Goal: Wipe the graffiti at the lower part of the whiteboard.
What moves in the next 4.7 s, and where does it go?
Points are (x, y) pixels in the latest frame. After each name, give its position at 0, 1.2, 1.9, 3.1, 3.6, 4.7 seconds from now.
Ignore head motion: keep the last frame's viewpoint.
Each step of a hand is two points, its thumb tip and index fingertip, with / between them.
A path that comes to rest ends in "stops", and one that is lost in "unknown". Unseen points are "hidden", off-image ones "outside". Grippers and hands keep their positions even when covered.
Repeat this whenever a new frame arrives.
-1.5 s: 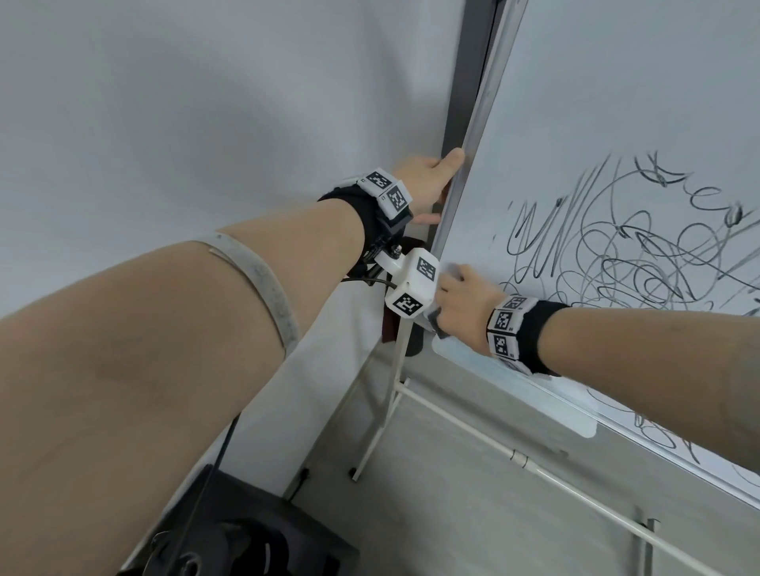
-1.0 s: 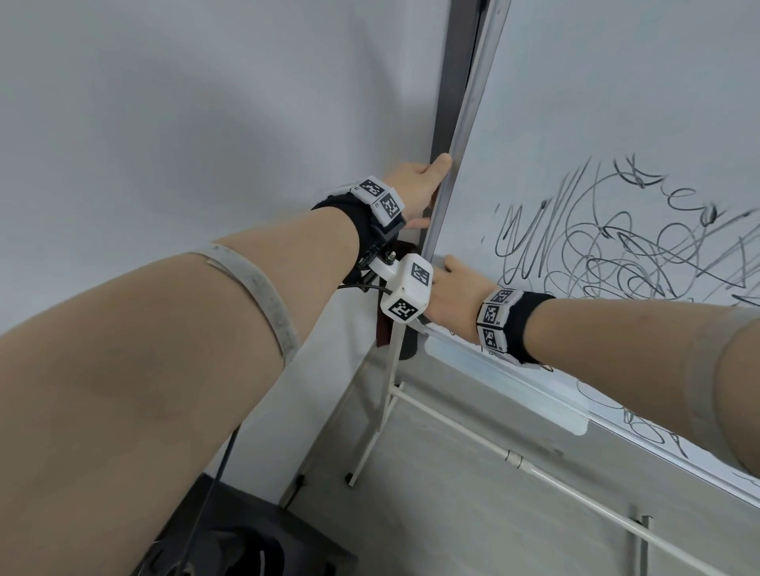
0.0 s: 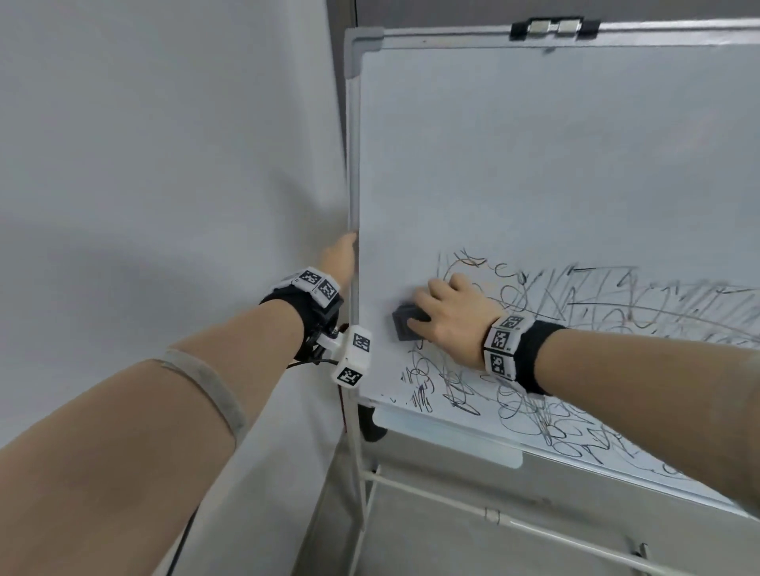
dark grey whiteboard eraser: (414, 322) (438, 305) (414, 371) (384, 409) (374, 407) (397, 411)
left hand: (354, 243)/(355, 253) (343, 249)/(357, 264) (341, 244)/(350, 271) stops
right hand: (444, 324)/(430, 324) (468, 324)/(441, 305) (446, 382)/(435, 376) (399, 410)/(388, 405) (388, 409)/(383, 406) (414, 421)/(401, 413)

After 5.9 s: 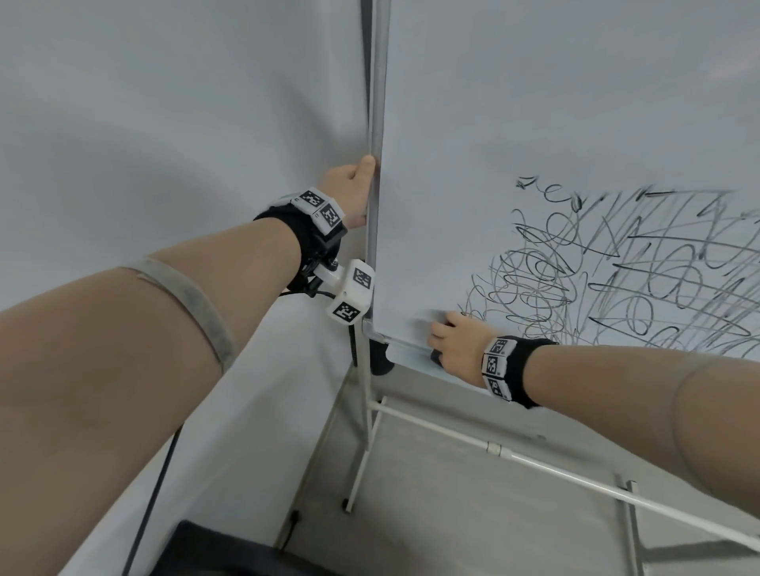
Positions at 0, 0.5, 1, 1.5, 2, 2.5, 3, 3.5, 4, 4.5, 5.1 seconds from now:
dark grey whiteboard eraser: (439, 352) (458, 364) (454, 345) (443, 327) (447, 329) (465, 341) (483, 326) (498, 302) (501, 277) (564, 271) (571, 213)
left hand: (368, 153)/(370, 187) (379, 146)/(373, 187) (369, 152)/(369, 189) (372, 151)/(370, 184) (372, 151)/(367, 187) (376, 150)/(370, 185) (377, 150)/(376, 182) (376, 150)/(378, 180) (375, 152)/(372, 192) (367, 167)/(375, 185) outside
right hand: (456, 367)/(448, 358) (465, 380)/(467, 347) (434, 355)/(466, 351) (422, 331)/(448, 340) (431, 334)/(448, 347) (444, 346)/(465, 353) (462, 332)/(480, 344) (473, 314)/(486, 318) (475, 286)/(494, 294) (532, 281)/(557, 290) (542, 227)/(585, 231)

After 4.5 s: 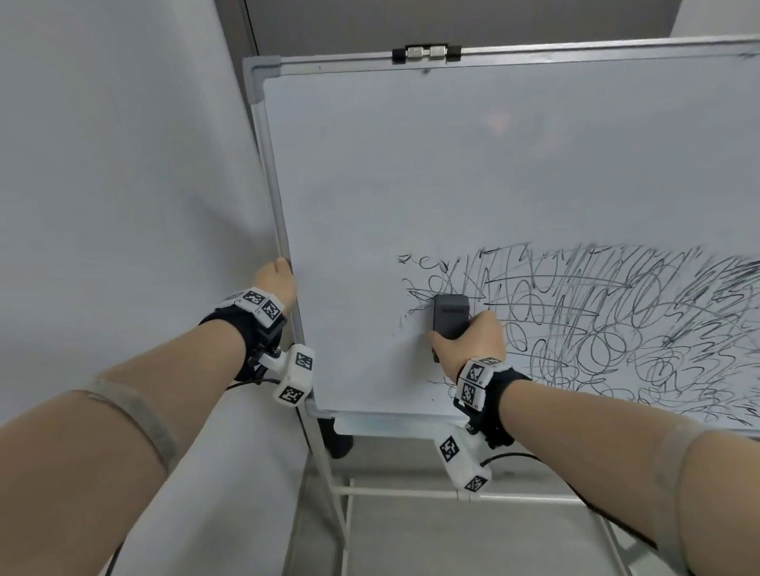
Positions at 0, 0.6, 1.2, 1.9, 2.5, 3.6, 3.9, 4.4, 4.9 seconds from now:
dark grey whiteboard eraser: (450, 319) (438, 278) (416, 263) (444, 257) (393, 253) (547, 245) (630, 251) (642, 252) (646, 255)
left hand: (278, 267)/(288, 280) (436, 68)/(415, 19) (492, 96)/(458, 57) (490, 92)/(452, 58) (496, 92)/(449, 63) (629, 78)/(592, 49) (663, 53)/(614, 39) (711, 40)/(657, 34) outside
right hand: (428, 333)/(451, 335) (420, 292)/(451, 289) (402, 276)/(434, 269) (430, 273)/(462, 267) (376, 266)/(408, 254) (532, 259)/(565, 254) (611, 262)/(647, 263) (625, 266)/(663, 263) (631, 270)/(669, 265)

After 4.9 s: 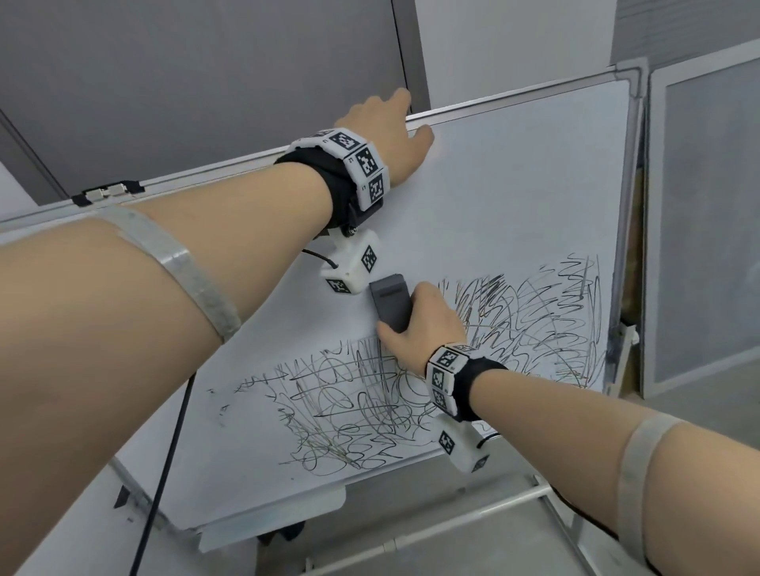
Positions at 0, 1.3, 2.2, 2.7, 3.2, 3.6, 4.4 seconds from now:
dark grey whiteboard eraser: (392, 304) (489, 284) (533, 274) (589, 280) (578, 302) (580, 287) (573, 266)
left hand: (421, 126)/(396, 121) (495, 134)/(464, 97) (507, 142)/(479, 100) (530, 134)/(497, 98) stops
right hand: (383, 321)/(413, 308) (478, 299)/(509, 289) (518, 287)/(542, 282) (575, 278)/(593, 282) (578, 293)/(592, 310) (582, 275)/(590, 298) (573, 248)/(573, 272)

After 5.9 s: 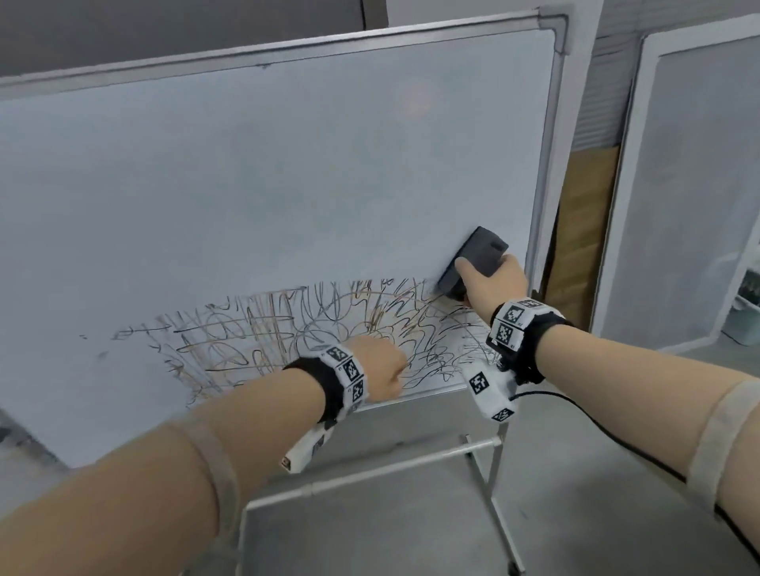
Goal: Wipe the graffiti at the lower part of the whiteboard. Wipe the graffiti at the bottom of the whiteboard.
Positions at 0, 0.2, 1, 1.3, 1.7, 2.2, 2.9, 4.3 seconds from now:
dark grey whiteboard eraser: (473, 261) (475, 265) (497, 285) (460, 294) (469, 313) (492, 307) (509, 314) (482, 348)
left hand: (398, 373)/(384, 375) (392, 402)/(386, 409) (353, 416)/(378, 405) (342, 412)/(375, 404) (343, 407)/(379, 405) (340, 409)/(378, 408) (342, 410)/(377, 410) (336, 411)/(375, 413)
right hand: (460, 259)/(481, 265) (460, 267)/(484, 266) (477, 292)/(506, 291) (447, 303)/(476, 299) (455, 322)/(485, 317) (476, 313)/(505, 309) (494, 313)/(516, 324) (467, 357)/(492, 354)

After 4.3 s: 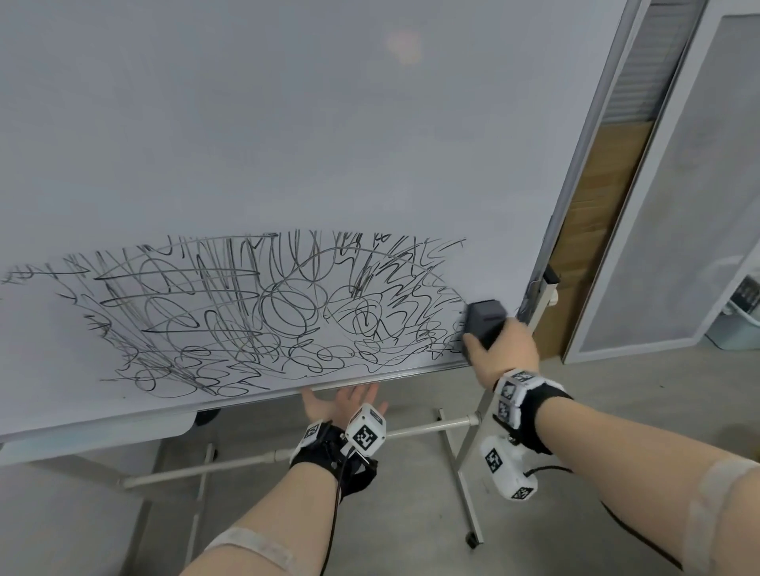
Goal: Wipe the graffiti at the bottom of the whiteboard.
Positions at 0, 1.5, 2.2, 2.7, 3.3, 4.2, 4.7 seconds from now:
dark grey whiteboard eraser: (483, 325) (485, 341) (504, 353) (501, 352) (489, 335) (455, 344) (480, 340)
left hand: (308, 379)/(353, 383) (311, 382)/(337, 368) (312, 379)/(337, 368) (309, 379)/(333, 370) (307, 381)/(332, 372) (306, 380)/(328, 376) (306, 383)/(329, 381)
right hand: (465, 334)/(492, 334) (470, 351)/(495, 347) (496, 352)/(510, 366) (490, 351)/(507, 363) (470, 345)/(499, 338) (437, 355)/(467, 347) (460, 352)/(490, 341)

